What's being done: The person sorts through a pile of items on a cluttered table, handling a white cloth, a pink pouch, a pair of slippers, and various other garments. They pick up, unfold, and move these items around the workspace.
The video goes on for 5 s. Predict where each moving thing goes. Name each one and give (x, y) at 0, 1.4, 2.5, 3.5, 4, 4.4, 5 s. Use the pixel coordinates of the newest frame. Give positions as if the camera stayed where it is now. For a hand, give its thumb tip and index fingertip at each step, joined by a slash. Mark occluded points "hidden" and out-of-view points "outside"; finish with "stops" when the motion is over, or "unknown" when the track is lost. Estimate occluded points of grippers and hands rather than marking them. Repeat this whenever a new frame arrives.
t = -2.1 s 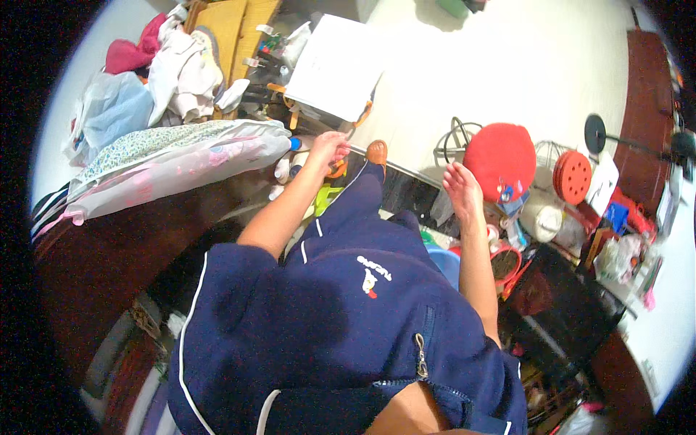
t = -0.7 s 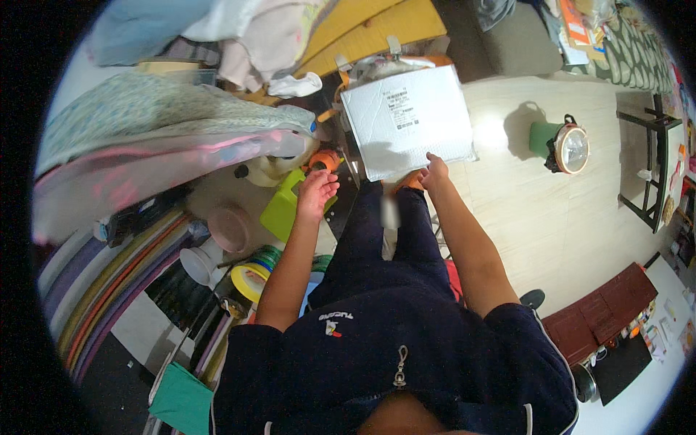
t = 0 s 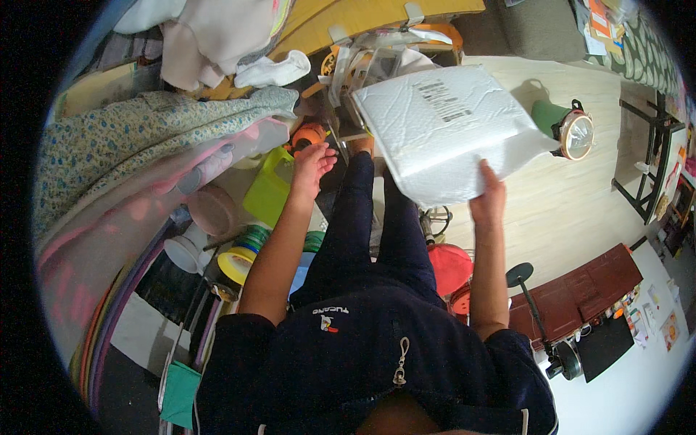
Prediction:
white padded mailer: (448, 130) (410, 110) (413, 101) (424, 106) stops
white cloth: hidden (308, 193) (384, 167) (395, 159) (438, 217) (492, 172) (558, 257)
left hand: (323, 148)/(325, 145) (291, 208)/(287, 191) (353, 190)/(357, 158) (410, 157)/(428, 147) (427, 174)/(439, 158) (490, 199)/(486, 163) (657, 264)/(655, 265)
right hand: (483, 162)/(482, 154) (416, 151)/(420, 151) (412, 148)/(416, 147) (372, 337)/(373, 291) (564, 329)/(536, 324) (566, 254)/(544, 236) (585, 234)/(580, 214)

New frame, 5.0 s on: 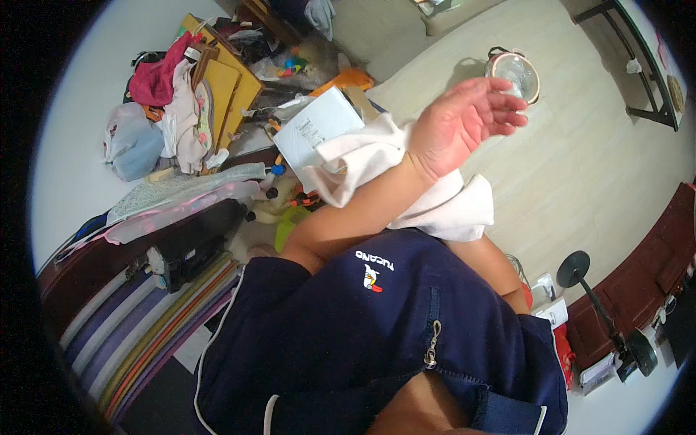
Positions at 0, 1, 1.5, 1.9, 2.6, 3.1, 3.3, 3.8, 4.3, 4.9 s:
white cloth: (419, 190) (427, 128) (388, 181) (430, 178) (433, 112) (432, 132) (395, 129) (342, 97) (301, 75) (248, 98)
left hand: (475, 80)/(512, 88) (419, 148)/(420, 145) (432, 179)/(430, 175) (449, 177)/(447, 174) (427, 121)/(443, 118) (445, 135)/(447, 127) (426, 118)/(432, 107) (323, 93)/(363, 78) (277, 88)/(332, 65) (221, 103)/(246, 76)
right hand: (436, 150)/(424, 138) (392, 153)/(387, 127) (354, 185)/(355, 158) (403, 141)/(425, 134) (418, 149)/(420, 128) (402, 138)/(391, 115) (382, 153)/(363, 136) (313, 104)/(311, 85) (316, 75)/(328, 68) (280, 148)/(277, 131)

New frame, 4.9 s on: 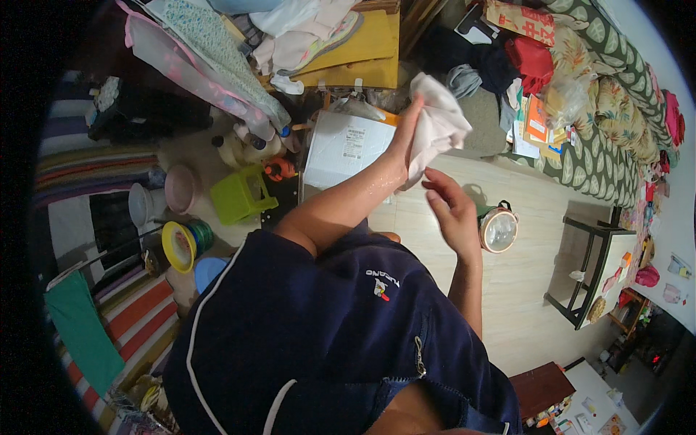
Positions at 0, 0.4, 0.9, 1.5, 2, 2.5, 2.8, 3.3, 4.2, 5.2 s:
white cloth: (435, 122) (478, 202) (420, 164) (453, 169) (341, 179) (371, 179) (373, 160) (371, 157) (341, 151) (341, 151)
left hand: (419, 94)/(449, 105) (471, 157)/(482, 179) (418, 133)/(432, 145) (392, 213)/(402, 193) (368, 226)/(372, 222) (364, 211)/(365, 210) (360, 164)/(368, 168) (348, 166)/(360, 164) (322, 193)/(320, 196) (336, 196)/(333, 202)
right hand: (429, 193)/(430, 175) (488, 217)/(470, 179) (444, 180)/(418, 171) (467, 163)/(451, 155) (330, 196)/(337, 184) (366, 182)/(376, 177) (348, 188)/(361, 180) (373, 162)/(348, 168) (396, 219)/(396, 221) (418, 226)/(417, 230)

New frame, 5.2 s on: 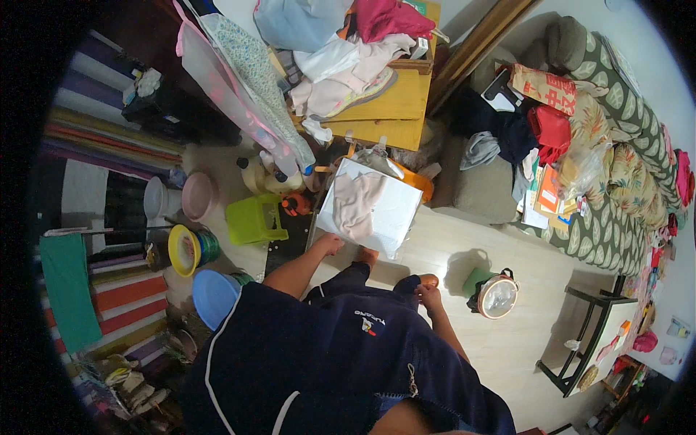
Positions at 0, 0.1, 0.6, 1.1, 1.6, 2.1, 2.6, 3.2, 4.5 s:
left hand: (344, 243)/(341, 248) (349, 245)/(345, 250) (392, 258)/(389, 262) (424, 267)/(417, 270) (432, 249)/(425, 253) (402, 212)/(399, 216) (420, 221)/(418, 224) (429, 142)/(428, 142) (371, 18)/(343, 3)
right hand: (418, 285)/(417, 288) (426, 286)/(425, 287) (462, 294)/(460, 295) (488, 314)/(484, 315) (489, 299)/(486, 302) (497, 248)/(493, 251) (516, 213)/(513, 215) (516, 220)/(513, 223) (504, 188)/(502, 191)

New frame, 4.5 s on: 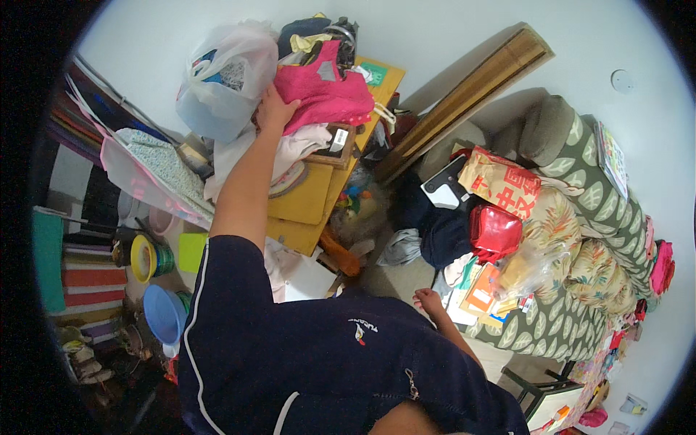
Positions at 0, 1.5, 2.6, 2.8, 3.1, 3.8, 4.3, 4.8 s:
pink fabric pouch: (323, 96) (447, 247) (451, 230) (439, 246) (473, 238) (573, 132) stops
left hand: (296, 100)/(271, 80) (379, 213)/(387, 222) (411, 235)/(414, 223) (412, 224)/(421, 215) (405, 196)/(415, 195) (324, 254)/(330, 255) (324, 214)/(326, 214) (290, 168)/(292, 138)
right hand: (417, 291)/(415, 293) (475, 269)/(473, 231) (481, 255)/(484, 241) (476, 264)/(472, 246) (503, 255)/(504, 238) (556, 144)/(563, 138) (433, 312)/(434, 306) (421, 264)/(423, 260)

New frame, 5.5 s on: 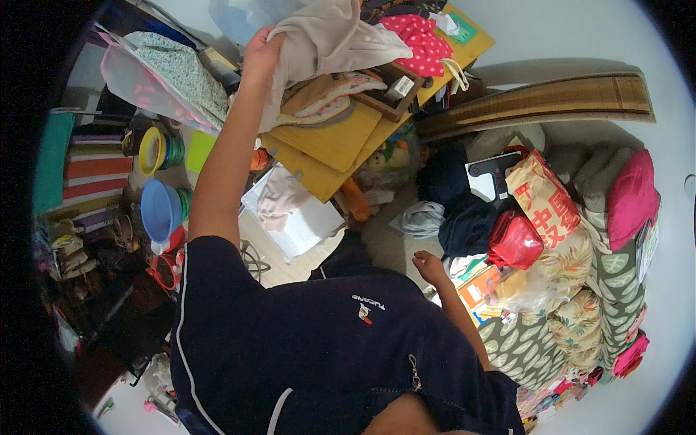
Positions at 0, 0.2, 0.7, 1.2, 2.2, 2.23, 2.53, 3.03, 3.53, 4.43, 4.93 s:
pale beige garment: (321, 46) (317, 51) (322, 68) (313, 63) (307, 70) (307, 68) (306, 71) (314, 89) (318, 86) (301, 79) (310, 92)
stack of embroidered insoles: (323, 107) (323, 107) (323, 107) (323, 107) (314, 124) (311, 124) (304, 115) (313, 127) (318, 123) (309, 142) (353, 180)
left hand: (285, 33)/(287, 29) (278, 44)/(271, 35) (299, 110)/(287, 86) (258, 65)/(261, 50) (259, 88)/(252, 82) (257, 83)/(251, 77) (266, 92)/(255, 86) (293, 140)/(282, 122) (282, 132)/(278, 115) (279, 99)/(277, 106) (339, 168)/(347, 160)
right hand: (413, 259)/(416, 254) (411, 255)/(414, 250) (377, 160)/(371, 154) (348, 105)/(347, 97) (324, 141)/(318, 134) (321, 140)/(314, 133) (310, 121)/(304, 112) (313, 128)/(311, 129) (308, 131)/(304, 134) (325, 133)/(320, 137) (346, 189)/(361, 181)

